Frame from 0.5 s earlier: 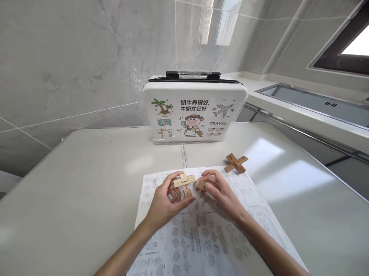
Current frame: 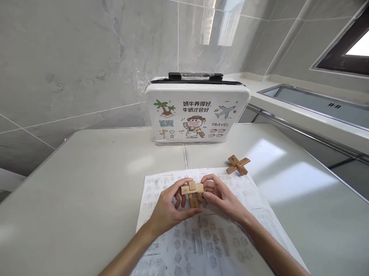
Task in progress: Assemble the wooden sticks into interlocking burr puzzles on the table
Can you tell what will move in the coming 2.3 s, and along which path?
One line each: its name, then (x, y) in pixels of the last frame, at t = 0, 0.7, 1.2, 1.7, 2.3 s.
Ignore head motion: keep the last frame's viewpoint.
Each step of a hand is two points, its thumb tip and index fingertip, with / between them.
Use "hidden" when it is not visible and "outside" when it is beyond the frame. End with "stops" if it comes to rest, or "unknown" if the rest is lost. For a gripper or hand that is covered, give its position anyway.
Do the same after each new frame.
light wooden burr puzzle: (193, 191) (195, 195) (193, 194) (216, 165) (220, 165)
left hand: (202, 211)/(194, 182) (205, 219)/(198, 186) (200, 208)/(194, 180) (197, 196)/(190, 180) (197, 195)/(195, 184)
right hand: (203, 193)/(203, 185) (200, 197)/(198, 188) (199, 186)/(205, 204) (217, 165)/(214, 172) (222, 165)/(222, 166)

